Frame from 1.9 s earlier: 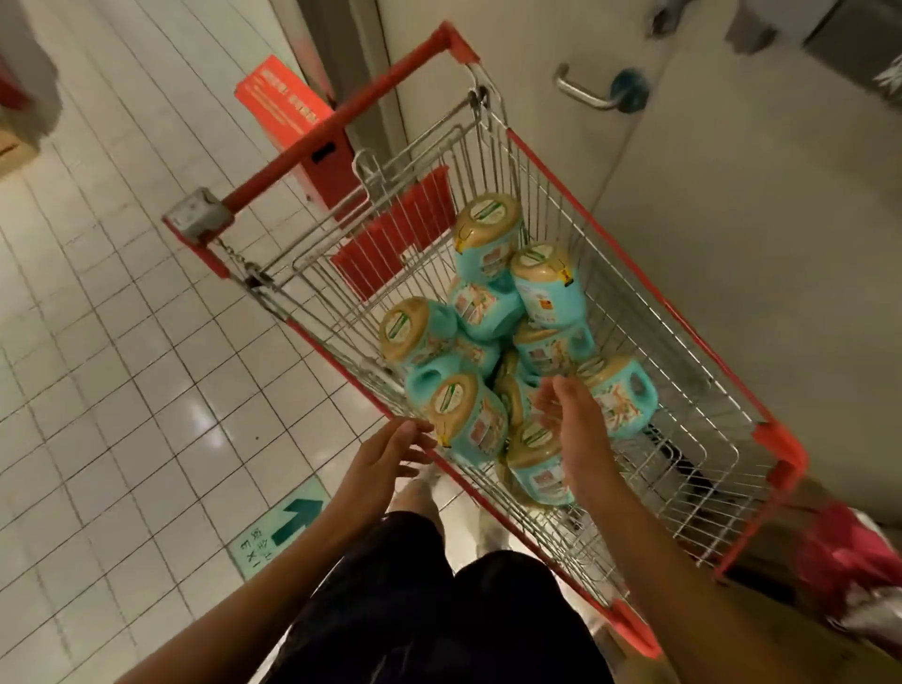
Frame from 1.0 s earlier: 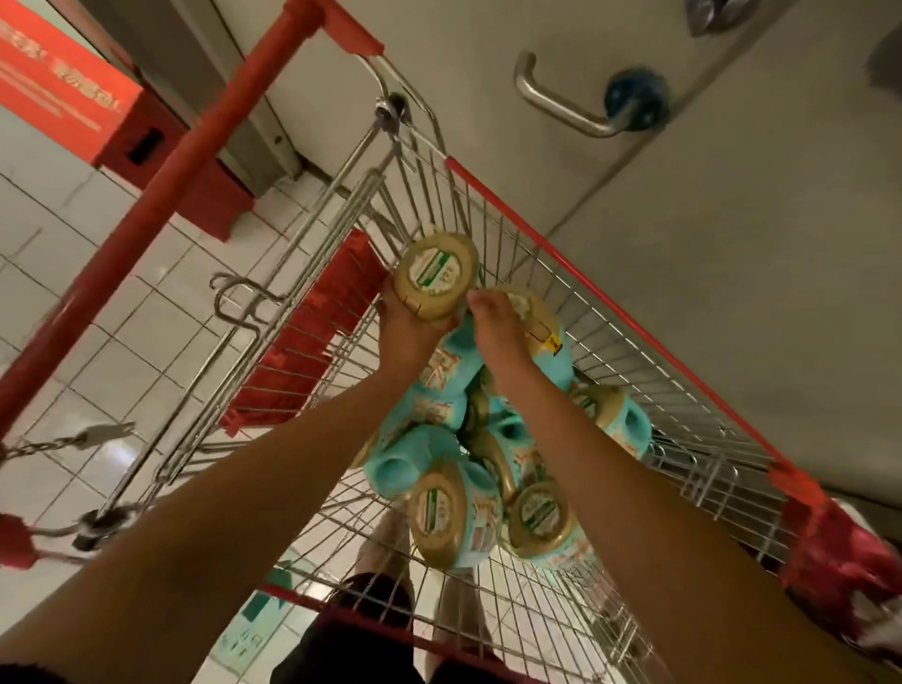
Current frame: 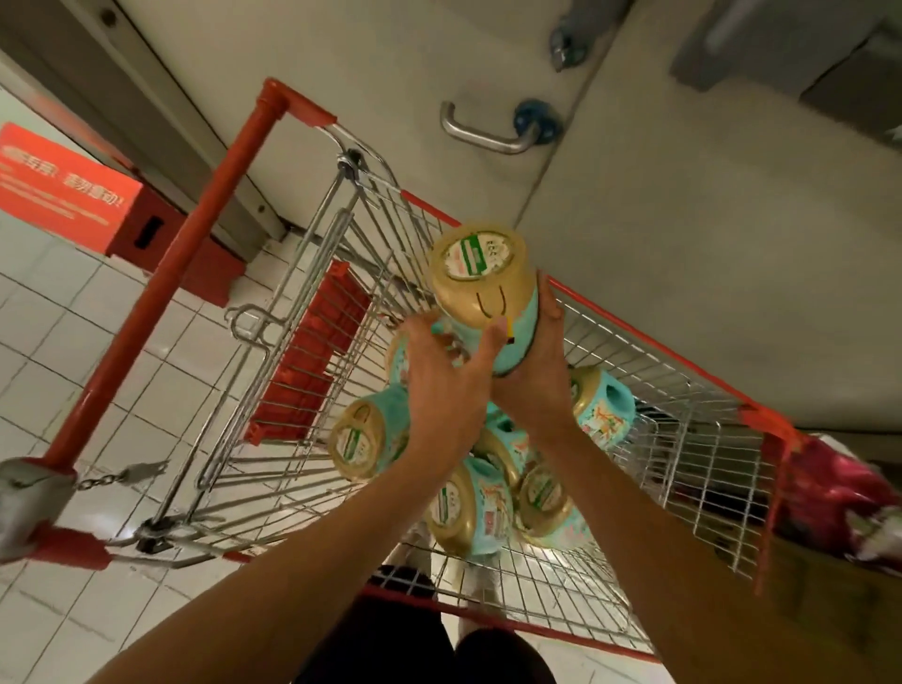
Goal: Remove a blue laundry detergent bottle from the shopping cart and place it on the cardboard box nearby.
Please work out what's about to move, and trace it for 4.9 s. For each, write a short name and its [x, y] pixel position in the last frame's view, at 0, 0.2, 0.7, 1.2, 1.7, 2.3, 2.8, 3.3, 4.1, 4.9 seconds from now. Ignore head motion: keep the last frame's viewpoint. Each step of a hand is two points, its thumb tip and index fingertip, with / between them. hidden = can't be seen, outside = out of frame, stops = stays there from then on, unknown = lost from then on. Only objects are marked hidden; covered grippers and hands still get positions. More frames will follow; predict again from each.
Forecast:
blue detergent bottle with gold lid: [486, 293] [577, 379] outside outside outside outside hidden hidden hidden hidden
left hand: [502, 321]/[456, 315] [521, 346]/[530, 317] [819, 628]/[760, 609] outside outside outside outside outside outside outside
right hand: [463, 345]/[540, 273] [551, 396]/[572, 346] outside outside outside outside outside outside outside outside

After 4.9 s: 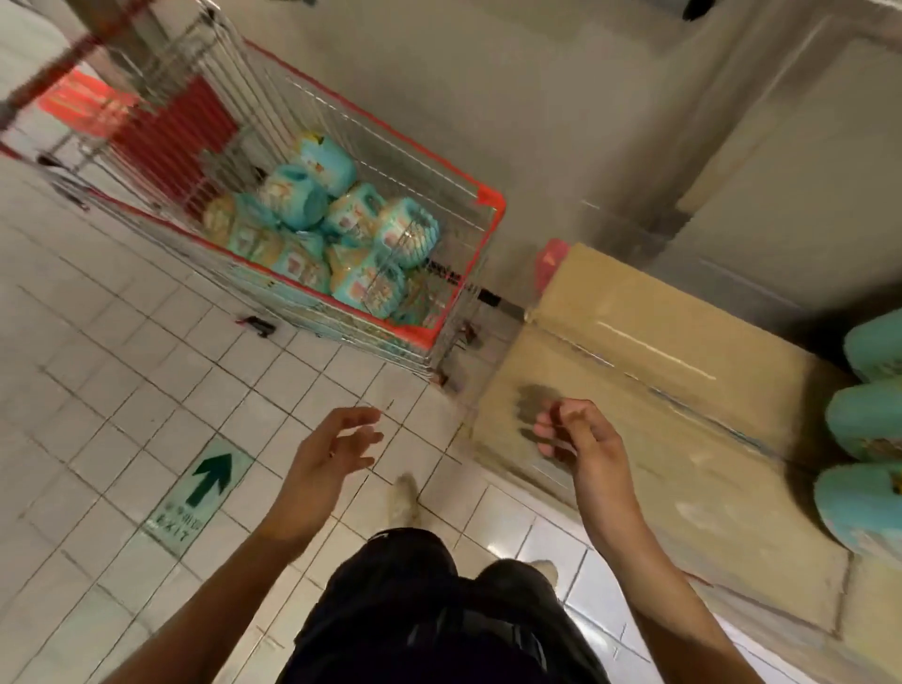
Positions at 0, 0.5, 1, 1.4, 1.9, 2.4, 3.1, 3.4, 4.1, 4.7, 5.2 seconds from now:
blue detergent bottle with gold lid: [366, 279] [366, 279] [366, 279] [366, 279] [368, 280] [363, 264] [291, 163] [296, 186] [395, 376] [637, 659] [781, 681]
left hand: [370, 427]/[382, 415] [192, 330]/[212, 324] [201, 230]/[216, 235] [304, 233]/[304, 236] [352, 287]/[348, 279] [352, 260]/[338, 261] [220, 92]/[253, 144] [212, 97]/[258, 140] [366, 258]/[386, 313] [714, 599]/[662, 618] outside/[856, 643]
right hand: [562, 410]/[546, 418] [375, 316]/[357, 321] [359, 231]/[350, 246] [361, 202]/[358, 209] [384, 247]/[389, 261] [368, 221]/[380, 246] [321, 100]/[314, 137] [326, 120]/[313, 146] [448, 382]/[410, 353] outside outside

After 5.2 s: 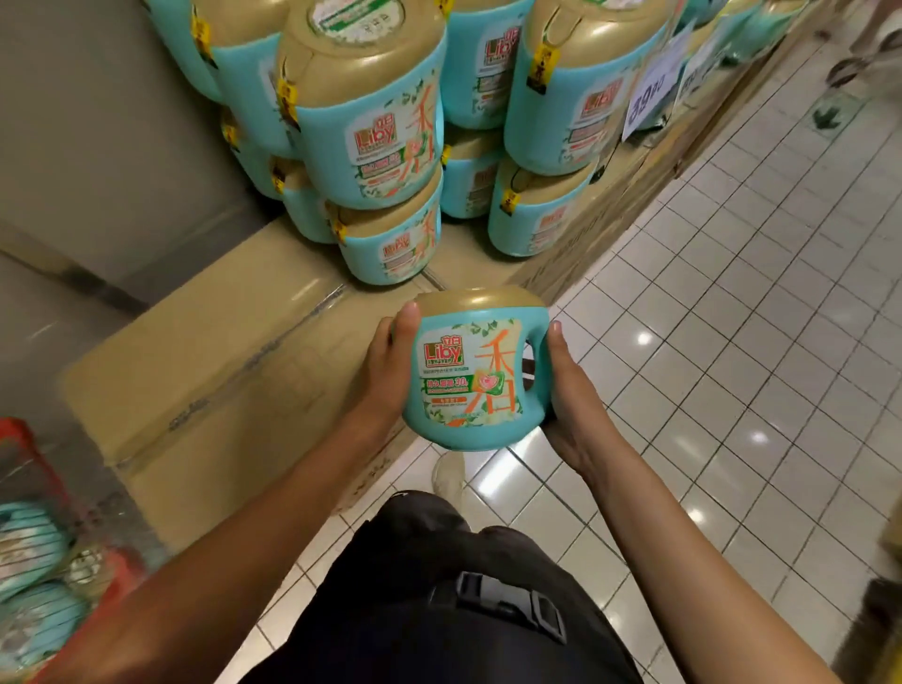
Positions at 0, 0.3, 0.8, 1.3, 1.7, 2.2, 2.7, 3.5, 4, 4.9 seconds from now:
blue detergent bottle with gold lid: [476, 369] [468, 289] [463, 274] [452, 273] [460, 268] stops
left hand: [413, 304]/[431, 326] [449, 261]/[418, 257] [454, 290]/[407, 252] [456, 278]/[399, 250] [394, 374]/[381, 365] outside outside outside outside outside
right hand: [552, 321]/[505, 339] [535, 251]/[508, 260] [519, 227]/[491, 233] [508, 252]/[490, 264] [470, 352]/[460, 358] [294, 541]/[283, 560] outside outside outside outside

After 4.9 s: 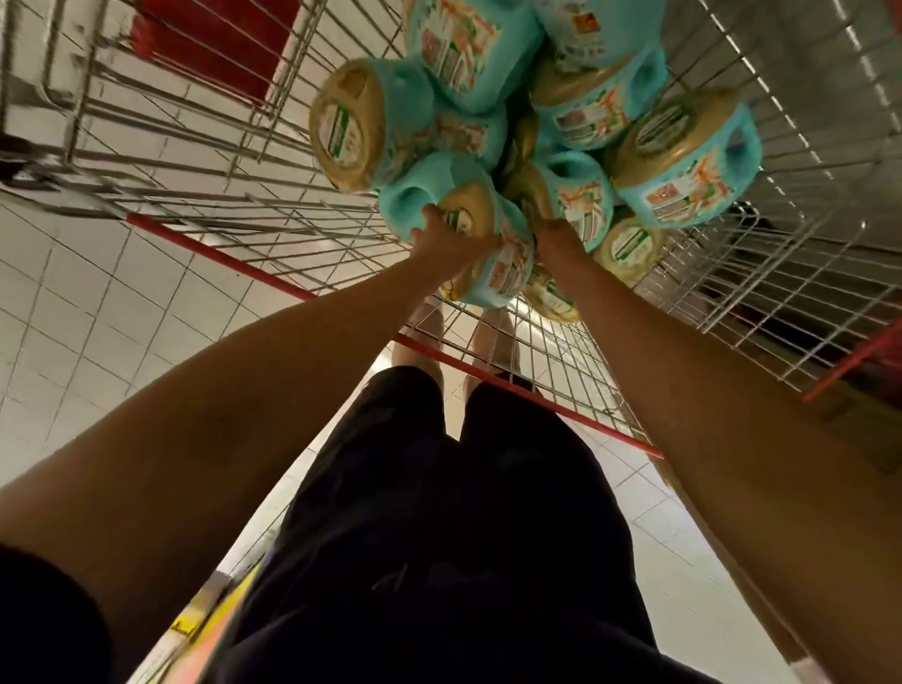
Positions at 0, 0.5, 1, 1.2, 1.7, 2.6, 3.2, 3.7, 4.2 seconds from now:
blue detergent bottle with gold lid: [486, 247] [487, 247] [541, 274] [572, 271] [638, 387] outside outside outside outside
left hand: [499, 245]/[438, 213] [488, 221]/[480, 191] [514, 167]/[495, 170] [447, 194]/[498, 201] [566, 226]/[624, 287] outside outside outside outside
right hand: [528, 217]/[528, 233] [542, 166]/[511, 187] [657, 155]/[584, 184] [706, 199]/[620, 203] [826, 384]/[723, 335] outside outside outside outside

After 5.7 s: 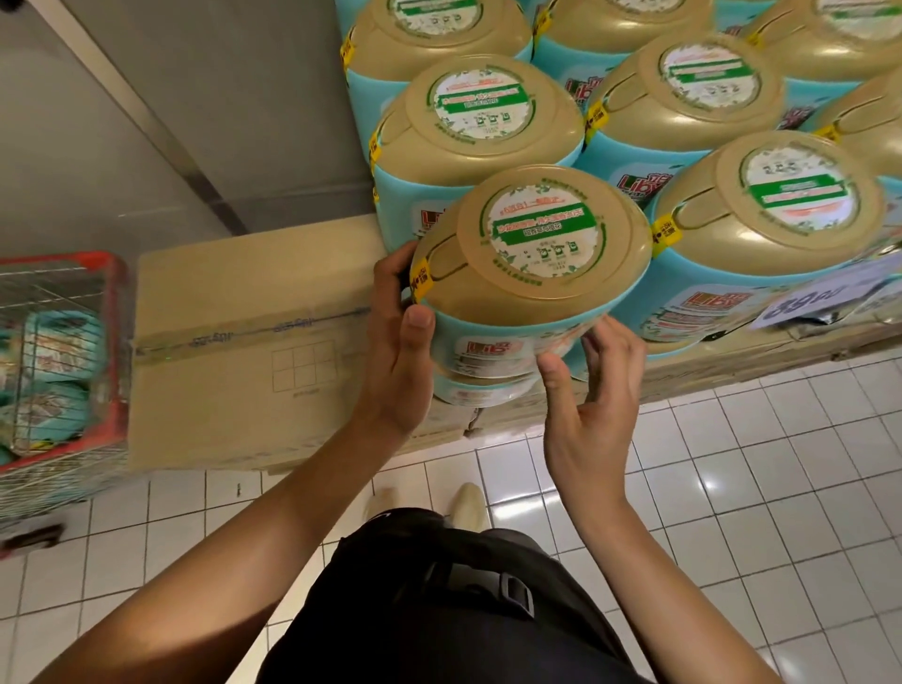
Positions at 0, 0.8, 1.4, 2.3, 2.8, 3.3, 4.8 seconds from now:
blue detergent bottle with gold lid: [524, 271] [524, 290] stops
left hand: [421, 292]/[431, 251] [272, 398]/[334, 387] outside outside outside outside outside
right hand: [546, 351]/[576, 317] [434, 440]/[424, 445] [61, 546]/[89, 564] outside outside outside outside

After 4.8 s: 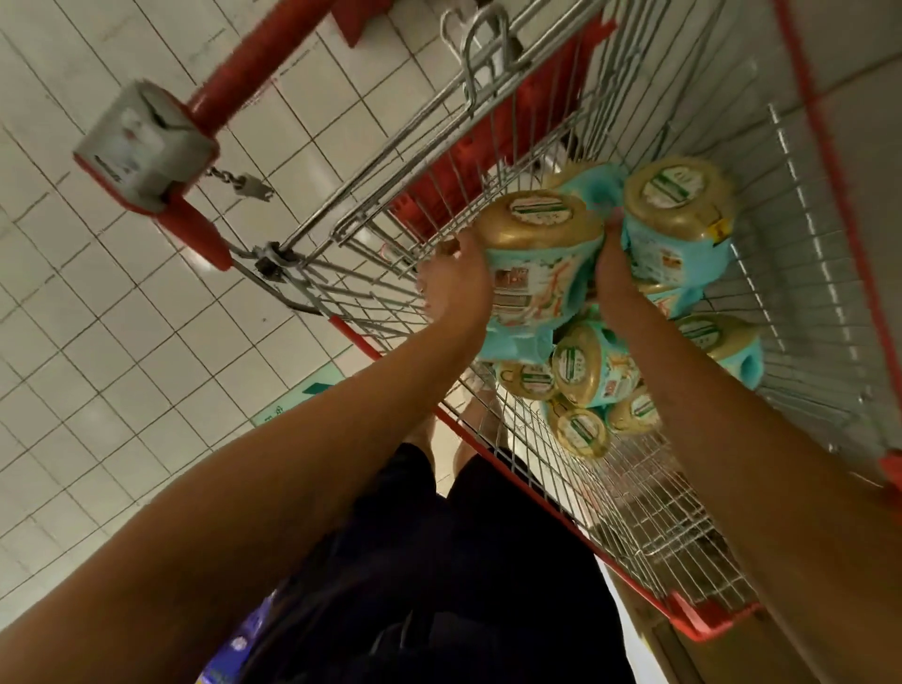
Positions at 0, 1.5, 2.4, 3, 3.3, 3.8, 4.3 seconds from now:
blue detergent bottle with gold lid: [536, 261] [600, 670] outside outside outside outside outside
left hand: [458, 229]/[470, 252] [686, 601]/[660, 618] outside outside outside outside outside
right hand: [615, 210]/[585, 223] outside/[651, 666] outside outside outside outside outside

